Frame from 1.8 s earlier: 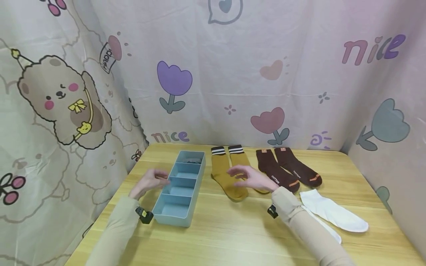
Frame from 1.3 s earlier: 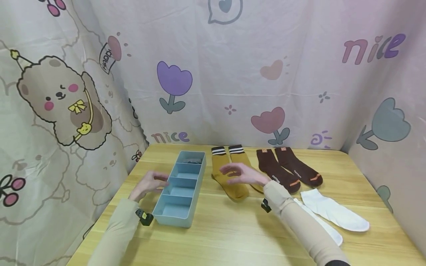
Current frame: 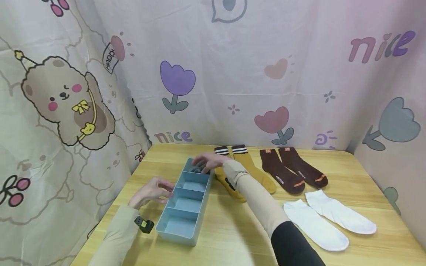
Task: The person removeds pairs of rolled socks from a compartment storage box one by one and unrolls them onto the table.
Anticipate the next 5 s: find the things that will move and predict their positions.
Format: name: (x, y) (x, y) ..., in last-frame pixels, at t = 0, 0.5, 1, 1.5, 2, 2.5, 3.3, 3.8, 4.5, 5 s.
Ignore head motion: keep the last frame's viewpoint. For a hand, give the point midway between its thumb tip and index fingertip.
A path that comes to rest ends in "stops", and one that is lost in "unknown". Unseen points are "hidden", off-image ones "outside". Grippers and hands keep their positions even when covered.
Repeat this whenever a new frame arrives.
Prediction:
blue compartment storage box: (187, 202) (187, 202) (187, 202) (187, 201) (183, 195) (180, 193) stops
gray ankle sock: (198, 167) (196, 168) (196, 169) (195, 167) (198, 164) (215, 191) (240, 217) (246, 219) (244, 224) (244, 227)
left hand: (169, 195) (169, 196) (169, 195) (169, 195) (164, 190) (168, 182) (230, 222) (233, 221) (234, 234) (237, 236)
right hand: (192, 170) (191, 173) (192, 172) (191, 169) (193, 166) (210, 191) (242, 218) (248, 220) stops

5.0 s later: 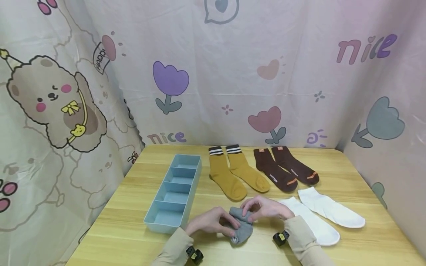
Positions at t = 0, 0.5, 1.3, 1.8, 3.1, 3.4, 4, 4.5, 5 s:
right hand: (244, 222) (242, 221) (236, 218) (236, 219) (238, 212) (237, 213) (237, 217) (238, 212) (241, 216)

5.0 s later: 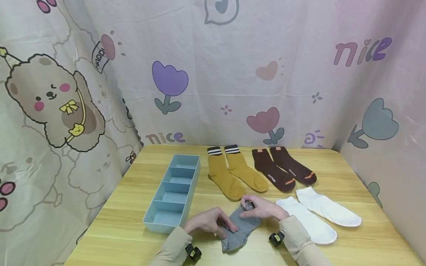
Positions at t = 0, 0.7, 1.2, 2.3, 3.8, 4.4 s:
gray ankle sock: (240, 228) (241, 225) (235, 225) (230, 222) (226, 217) (248, 219)
gray ankle sock: hidden hidden hidden (233, 236) (217, 233) (225, 231)
left hand: (226, 238) (226, 240) (221, 232) (211, 212) (210, 196) (226, 201)
right hand: (240, 215) (245, 207) (251, 218) (247, 231) (243, 244) (273, 239)

